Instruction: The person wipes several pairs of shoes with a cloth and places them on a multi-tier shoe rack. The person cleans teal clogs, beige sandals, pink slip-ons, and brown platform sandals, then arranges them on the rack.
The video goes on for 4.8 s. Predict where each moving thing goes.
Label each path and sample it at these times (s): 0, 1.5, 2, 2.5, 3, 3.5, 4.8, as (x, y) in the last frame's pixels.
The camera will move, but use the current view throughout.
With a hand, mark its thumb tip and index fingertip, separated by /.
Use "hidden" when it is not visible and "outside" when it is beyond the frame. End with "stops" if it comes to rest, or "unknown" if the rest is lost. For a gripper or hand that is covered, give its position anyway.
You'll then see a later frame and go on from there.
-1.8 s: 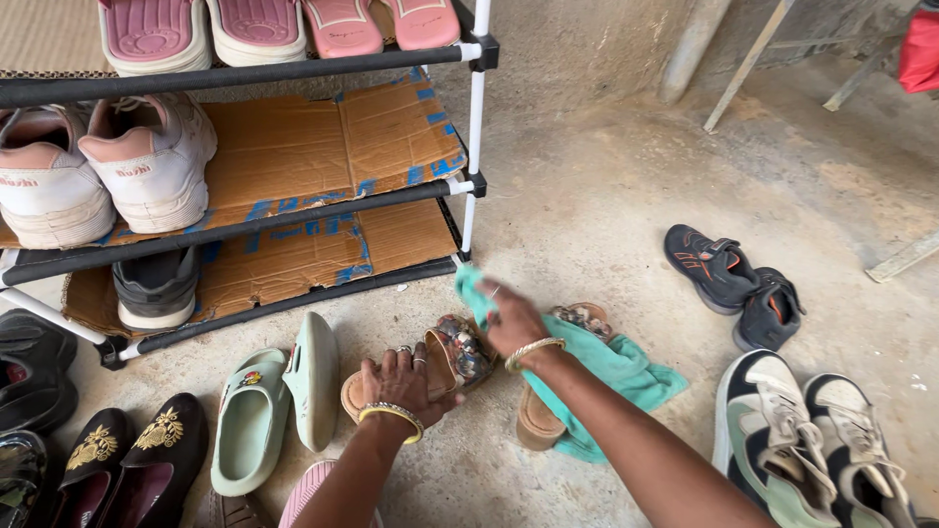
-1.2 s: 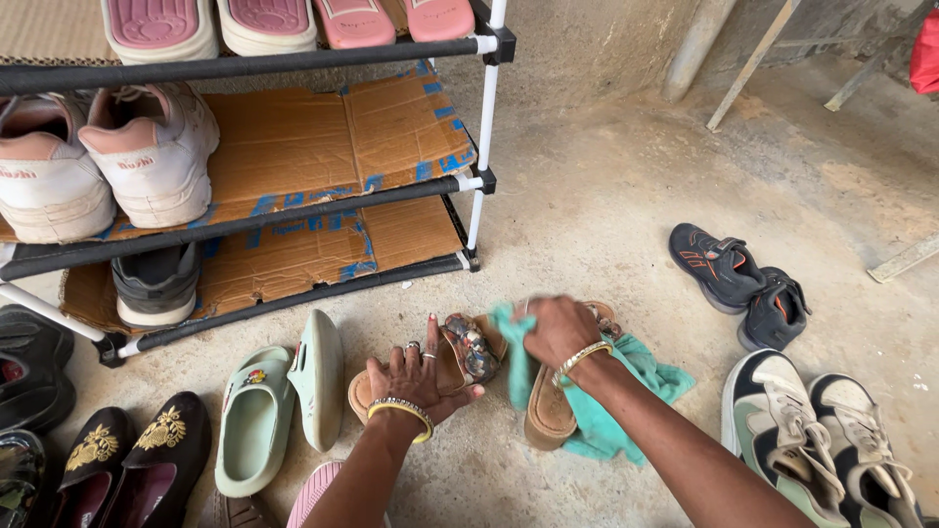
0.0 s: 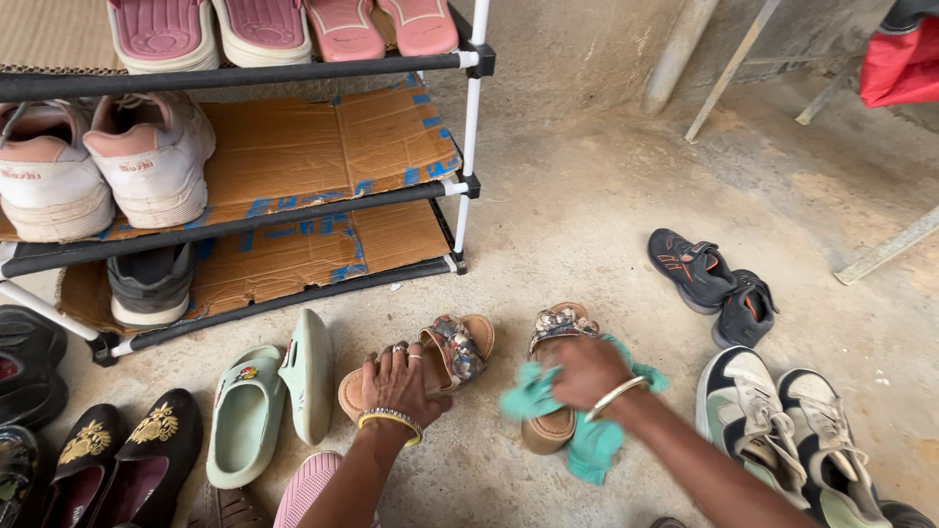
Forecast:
teal cloth: (584, 408) (648, 408) stops
brown platform sandal with floral strap: (423, 367) (464, 344) (451, 311) (471, 322) (456, 356) (427, 362) (472, 336)
brown platform sandal with floral strap: (555, 378) (554, 370) (556, 367) (554, 330) (521, 348) (505, 343) (419, 349)
left hand: (454, 405)/(414, 345) (499, 409)/(425, 341) (455, 339)/(430, 335) (441, 333)/(451, 347) (478, 358)/(437, 330) (453, 362)/(403, 313) (380, 326)/(369, 325)
right hand: (568, 384)/(551, 384) (508, 405)/(586, 350) (526, 387)/(566, 381) (549, 353)/(577, 329) (514, 393)/(547, 336) (516, 387)/(542, 332) (423, 378)/(455, 338)

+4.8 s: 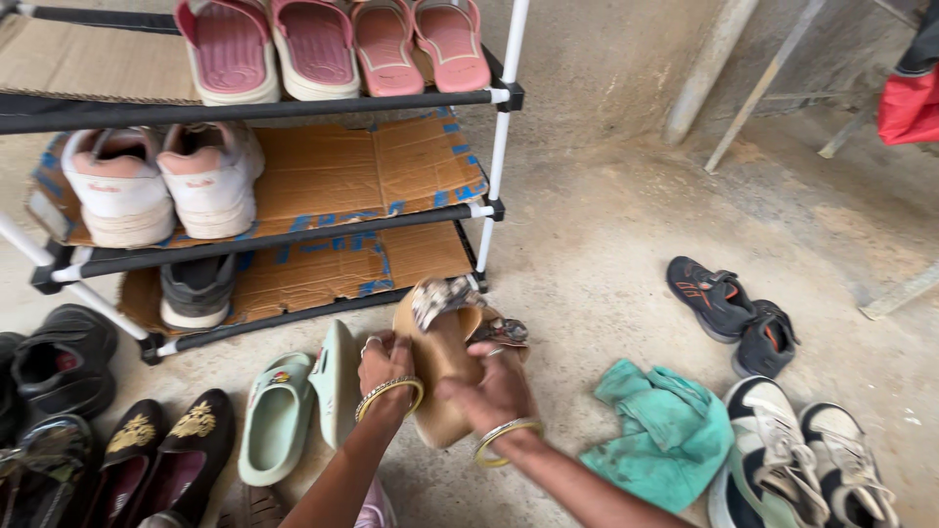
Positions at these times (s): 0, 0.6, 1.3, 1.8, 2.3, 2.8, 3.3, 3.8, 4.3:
brown platform sandal with floral strap: (491, 349) (493, 362) (500, 361) (552, 315) (521, 340) (518, 373) (522, 355) (487, 241) (431, 205)
brown platform sandal with floral strap: (440, 359) (440, 378) (440, 376) (418, 330) (441, 342) (463, 375) (459, 353) (398, 229) (347, 202)
left hand: (402, 336)/(391, 336) (482, 403)/(407, 385) (508, 424)/(405, 381) (410, 357)/(423, 347) (476, 383)/(416, 360) (508, 448)/(434, 382) (500, 418)/(434, 362) (459, 315)/(363, 231) (403, 262)/(318, 203)
right hand: (443, 387)/(475, 351) (487, 401)/(508, 357) (501, 398)/(516, 361) (569, 329)/(571, 308) (521, 363)/(540, 328) (499, 417)/(529, 376) (505, 386)/(532, 352) (469, 278)/(502, 241) (415, 224)/(449, 194)

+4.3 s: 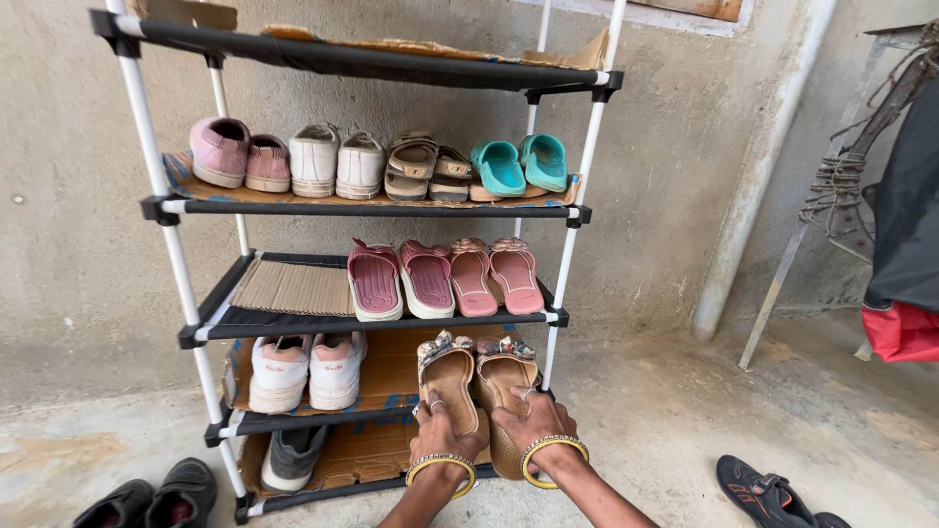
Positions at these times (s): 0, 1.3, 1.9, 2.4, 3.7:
brown platform sandal with floral strap: (508, 399) (509, 348) (506, 340) (507, 344) (515, 343)
brown platform sandal with floral strap: (449, 393) (471, 355) (469, 349) stops
left hand: (484, 441)/(425, 391) (488, 387)/(455, 343) (484, 378)/(462, 341) (492, 377)/(452, 341) (510, 411)/(474, 361)
right hand: (497, 413)/(518, 388) (497, 370)/(524, 337) (498, 360)/(521, 329) (498, 370)/(528, 325) (513, 410)/(543, 353)

